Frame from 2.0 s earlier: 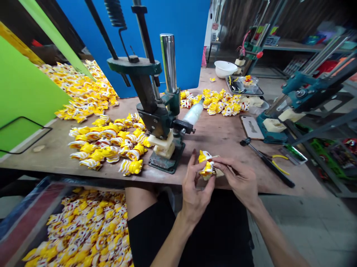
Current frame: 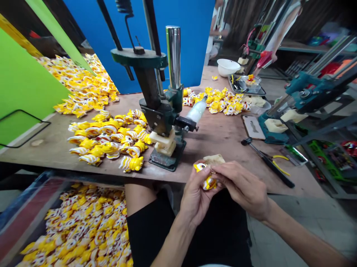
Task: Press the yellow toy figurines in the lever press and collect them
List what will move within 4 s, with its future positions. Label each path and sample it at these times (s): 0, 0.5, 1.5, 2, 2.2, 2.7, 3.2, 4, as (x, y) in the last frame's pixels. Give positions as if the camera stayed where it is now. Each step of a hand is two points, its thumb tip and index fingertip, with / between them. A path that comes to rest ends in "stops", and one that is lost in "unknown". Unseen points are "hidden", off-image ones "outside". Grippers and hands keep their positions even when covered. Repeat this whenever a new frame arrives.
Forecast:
yellow and white toy figurine: (205, 176) (202, 177) (201, 168) (200, 170) (202, 172) (199, 174) (186, 180) (191, 180)
left hand: (209, 168)/(205, 164) (202, 167)/(200, 162) (198, 166)/(195, 155) (200, 172)/(198, 158) (202, 175)/(199, 159) (196, 173)/(197, 162) (177, 163)/(196, 166) (175, 182)/(181, 167)
right hand: (222, 179)/(213, 170) (215, 182)/(213, 181) (212, 182)/(212, 183) (213, 184)/(211, 191) (214, 191)/(213, 198) (204, 192)/(207, 203) (213, 171)/(207, 166) (196, 190)/(188, 170)

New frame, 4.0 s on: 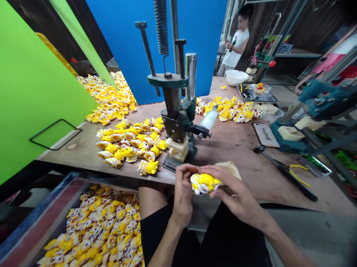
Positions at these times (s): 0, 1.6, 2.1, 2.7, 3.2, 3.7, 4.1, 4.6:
yellow and white toy figurine: (205, 183) hidden hidden (185, 185) (135, 215) (137, 214) (125, 187) (123, 172)

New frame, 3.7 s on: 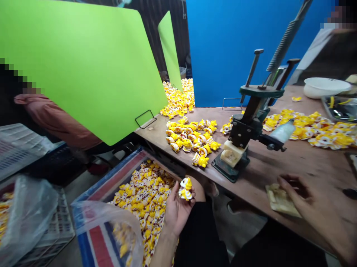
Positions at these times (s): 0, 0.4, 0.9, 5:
yellow and white toy figurine: (186, 189) (184, 165) (182, 154) hidden
left hand: (181, 183)/(188, 183) (192, 166)/(184, 160) (190, 156)/(180, 144) unknown
right hand: (279, 181)/(279, 181) (225, 181)/(223, 173) (195, 165)/(200, 143) (125, 227)/(126, 212)

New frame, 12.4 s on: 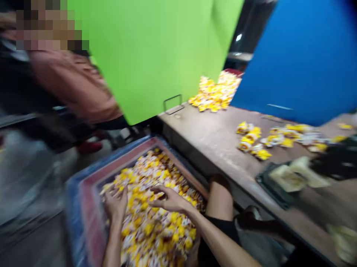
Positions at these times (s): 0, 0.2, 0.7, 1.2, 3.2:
bunch of yellow toy figurines: (251, 140) (251, 140) (249, 130) (247, 128) hidden
left hand: (132, 180)/(122, 178) (215, 141)/(208, 125) (238, 134)/(248, 116) (244, 135)/(251, 125) (291, 138)/(276, 134)
right hand: (152, 204)/(153, 189) (231, 142)/(236, 127) (246, 146)/(253, 133) (243, 139)/(256, 131) outside

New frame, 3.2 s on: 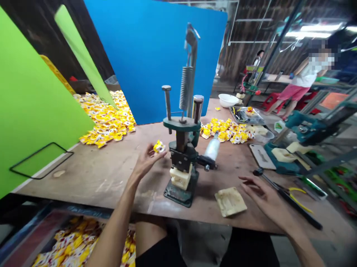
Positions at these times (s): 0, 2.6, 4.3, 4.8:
press lever with white handle: (212, 149) (212, 149) (208, 147) (205, 151)
yellow and white toy figurine: (159, 148) (143, 175) stops
yellow and white toy figurine: hidden (204, 170) (168, 185) (145, 187)
left hand: (172, 153)/(168, 150) (147, 180)/(133, 177) (177, 186)/(166, 181) (140, 177)/(133, 185)
right hand: (243, 188)/(240, 180) (206, 179)/(201, 171) (227, 110)/(210, 131) unknown

